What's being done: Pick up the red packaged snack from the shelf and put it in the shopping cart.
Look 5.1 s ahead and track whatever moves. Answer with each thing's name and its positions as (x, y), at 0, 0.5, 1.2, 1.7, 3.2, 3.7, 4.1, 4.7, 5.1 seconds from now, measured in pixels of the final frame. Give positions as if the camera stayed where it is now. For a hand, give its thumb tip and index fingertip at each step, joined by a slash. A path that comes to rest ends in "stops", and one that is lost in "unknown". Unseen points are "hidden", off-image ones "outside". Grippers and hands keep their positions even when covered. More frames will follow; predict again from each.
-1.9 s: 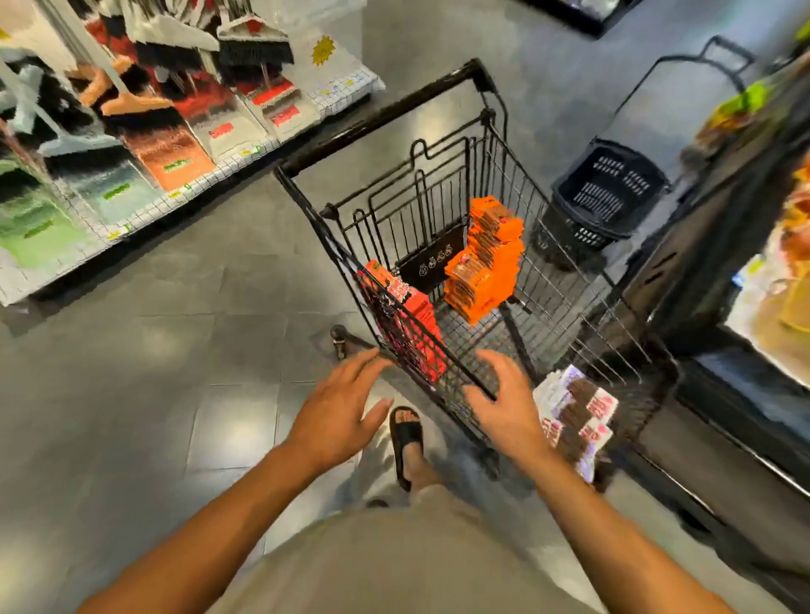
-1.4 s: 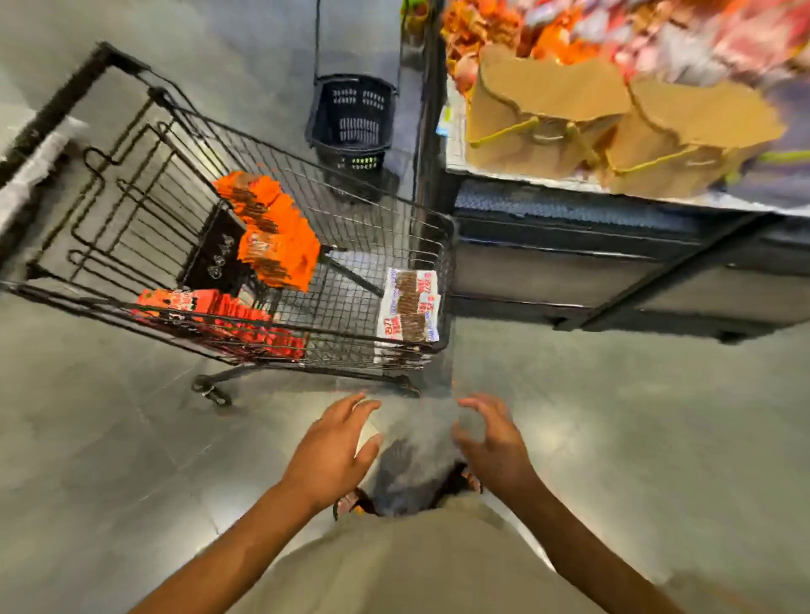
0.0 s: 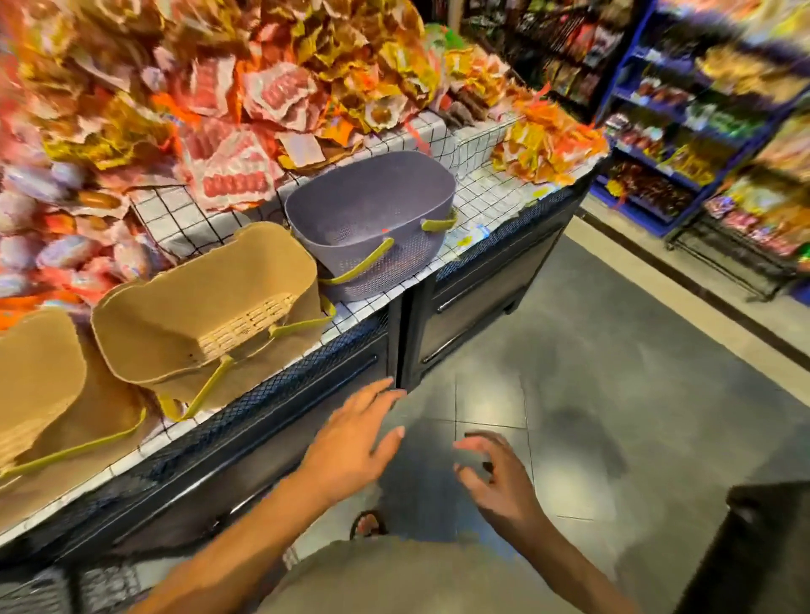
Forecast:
red snack packet bunch: hidden hidden (360, 239) (283, 191) (280, 211) (280, 208) (266, 212) (273, 205) (274, 202)
red snack packet bunch: hidden hidden (406, 243) (406, 243) (406, 243) (406, 243) (406, 243) (406, 243) (392, 234)
left hand: (401, 422)/(402, 387) (375, 229)/(374, 202) (308, 186)/(293, 173) (275, 190)/(277, 175) (279, 212)/(268, 197) (277, 207)/(264, 194) (267, 205)/(250, 197) (274, 195)/(263, 196) (276, 191)/(263, 195)
right hand: (457, 461)/(452, 444) (419, 225)/(412, 208) (368, 226)/(365, 219) (356, 221)/(356, 226) (367, 247)/(362, 245) (362, 238)/(354, 229) (313, 176)/(314, 172) (386, 248)/(381, 249) (383, 244)/(374, 240)

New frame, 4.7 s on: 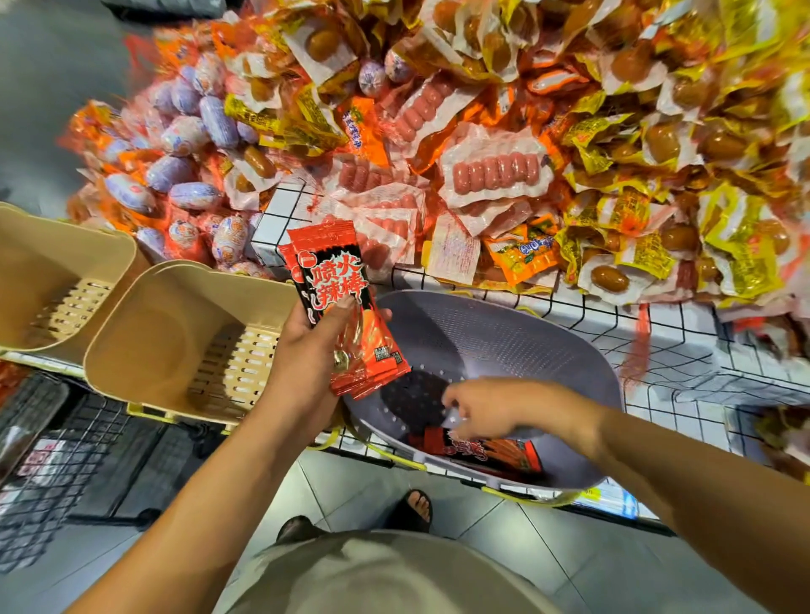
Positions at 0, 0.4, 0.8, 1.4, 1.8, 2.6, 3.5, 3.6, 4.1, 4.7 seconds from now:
red snack packet bunch: (346, 308) (350, 304) (347, 303) (343, 304) (221, 365) outside outside outside outside outside
red snack packet bunch: (483, 451) (484, 417) (494, 451) (467, 380) (377, 321) outside outside outside outside outside
left hand: (351, 302)/(352, 285) (356, 299)/(355, 283) (353, 299)/(352, 283) (348, 300)/(348, 284) (228, 360)/(240, 333) outside outside outside outside outside
right hand: (458, 428)/(459, 417) (471, 409)/(470, 391) (466, 442)/(474, 442) (434, 369)/(428, 369) (363, 295)/(359, 268) outside outside outside outside outside

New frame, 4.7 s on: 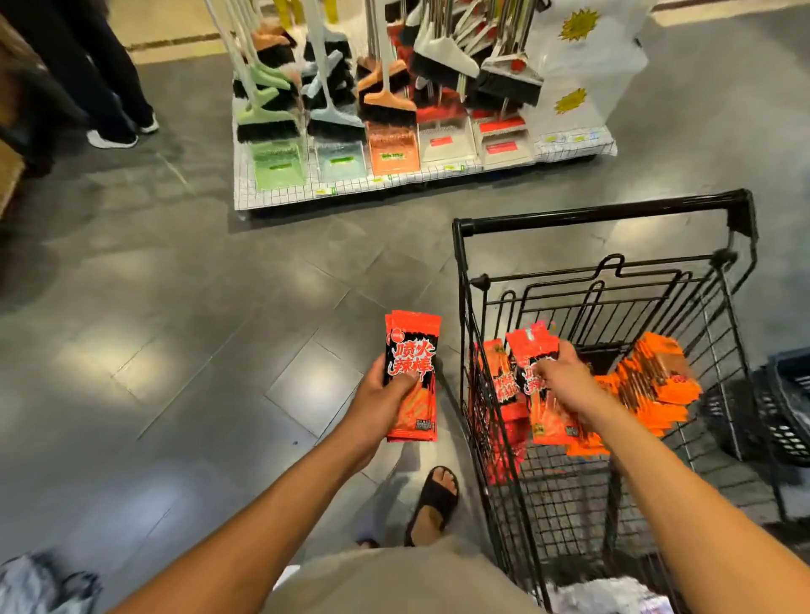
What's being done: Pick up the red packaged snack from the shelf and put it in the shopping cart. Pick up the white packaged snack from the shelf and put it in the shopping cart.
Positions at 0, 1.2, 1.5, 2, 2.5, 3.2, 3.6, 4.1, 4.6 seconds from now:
red snack packet bunch: (413, 375) (458, 344) (514, 326) (499, 363) (501, 365) stops
red snack packet bunch: (542, 384) (504, 363) (524, 389) hidden hidden hidden hidden hidden hidden
left hand: (413, 375)/(414, 358) (455, 334)/(462, 324) (507, 334)/(490, 307) (485, 390)/(475, 329) (481, 407)/(483, 355) outside/(533, 573) outside outside outside
right hand: (538, 367)/(538, 352) (495, 321)/(489, 326) (526, 325)/(525, 314) (508, 355)/(513, 347) (520, 363)/(528, 352) outside outside outside outside

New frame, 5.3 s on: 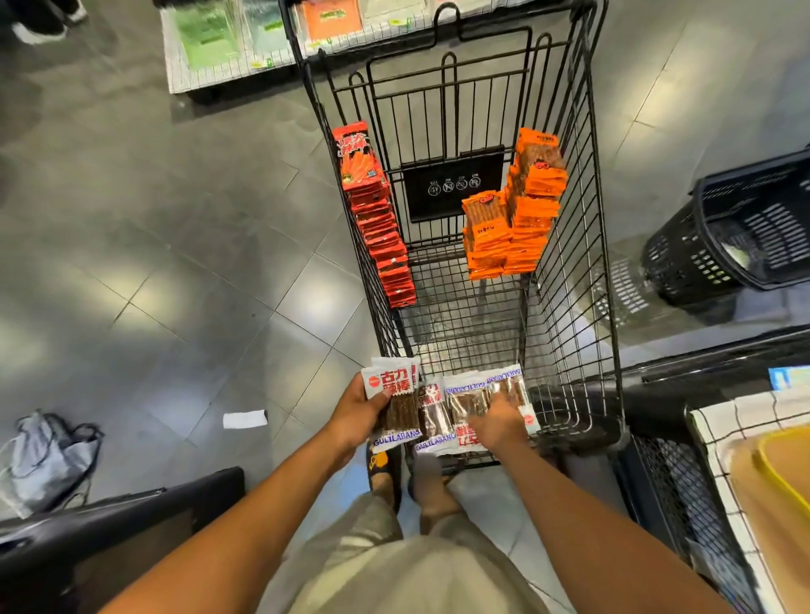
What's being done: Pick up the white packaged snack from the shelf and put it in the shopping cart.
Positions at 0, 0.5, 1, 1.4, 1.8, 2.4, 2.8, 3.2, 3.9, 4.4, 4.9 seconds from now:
white snack packet bunch: (394, 404) (398, 401) (641, 424) outside outside outside outside hidden hidden hidden hidden
white snack packet bunch: (506, 398) (501, 405) (796, 487) outside outside outside outside hidden hidden hidden hidden
white snack packet bunch: hidden hidden hidden hidden hidden hidden hidden (419, 442) (424, 418) (428, 393) (406, 390)
left hand: (384, 394)/(388, 376) (392, 387)/(401, 366) (631, 385)/(667, 358) outside outside outside (755, 495)/(796, 450) (424, 383)/(434, 348) (373, 404)/(389, 370) (403, 376)/(402, 357) (413, 385)/(418, 373)
right hand: (469, 415)/(493, 403) (502, 413)/(507, 403) outside outside outside outside outside (496, 419)/(493, 401) (431, 428)/(450, 416) (435, 404)/(436, 384) (507, 402)/(516, 388)

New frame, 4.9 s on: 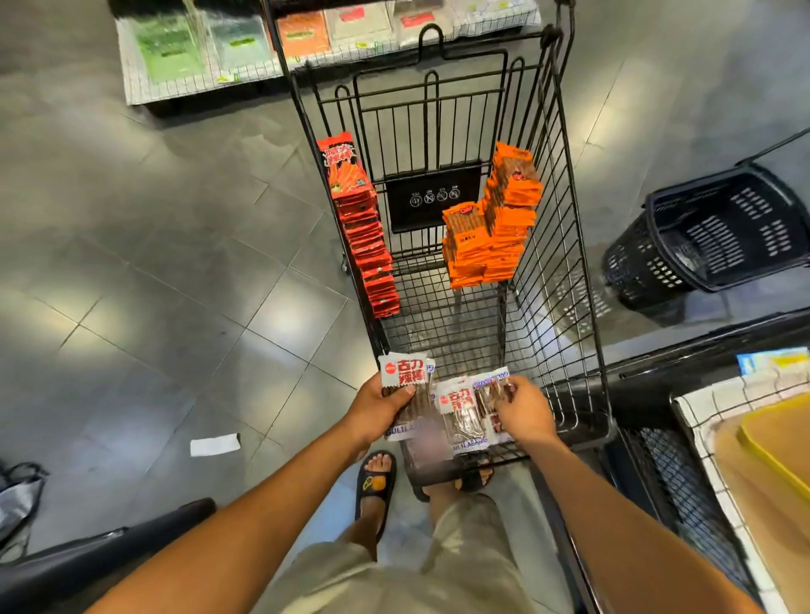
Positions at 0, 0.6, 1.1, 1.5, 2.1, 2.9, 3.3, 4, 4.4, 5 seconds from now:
white snack packet bunch: (405, 395) (407, 399) (508, 347) outside outside outside outside hidden hidden hidden
white snack packet bunch: (495, 403) (498, 400) (605, 373) outside outside outside outside hidden hidden hidden
white snack packet bunch: hidden hidden hidden (502, 409) (502, 409) (502, 409) (502, 409) (491, 403) (468, 389) (356, 413)
left hand: (411, 390)/(414, 378) (406, 393)/(413, 378) (494, 334)/(520, 313) outside outside outside (577, 377)/(594, 341) (401, 430)/(402, 387) (412, 391)/(411, 365) (349, 400)/(351, 388)
right hand: (499, 403)/(507, 389) (516, 413)/(520, 411) (621, 394)/(620, 385) outside outside outside (694, 415)/(692, 390) (464, 422)/(478, 421) (468, 396)/(469, 393) (422, 435)/(438, 425)

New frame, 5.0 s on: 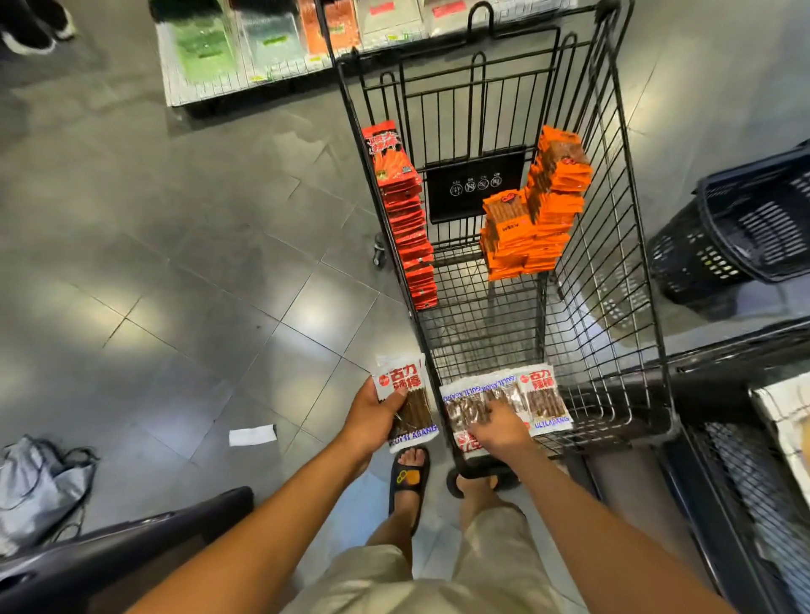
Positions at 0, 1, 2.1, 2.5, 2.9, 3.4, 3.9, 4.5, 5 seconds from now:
white snack packet bunch: (406, 403) (404, 411) (753, 328) outside outside outside outside hidden hidden
white snack packet bunch: (471, 415) (485, 416) outside outside outside outside outside hidden hidden
left hand: (399, 389)/(401, 377) (401, 398)/(401, 382) (746, 313)/(787, 285) outside unknown
right hand: (470, 427)/(484, 417) (480, 431)/(483, 413) outside outside outside outside (792, 415)/(793, 383) (487, 428)/(488, 420) (498, 409)/(523, 405)

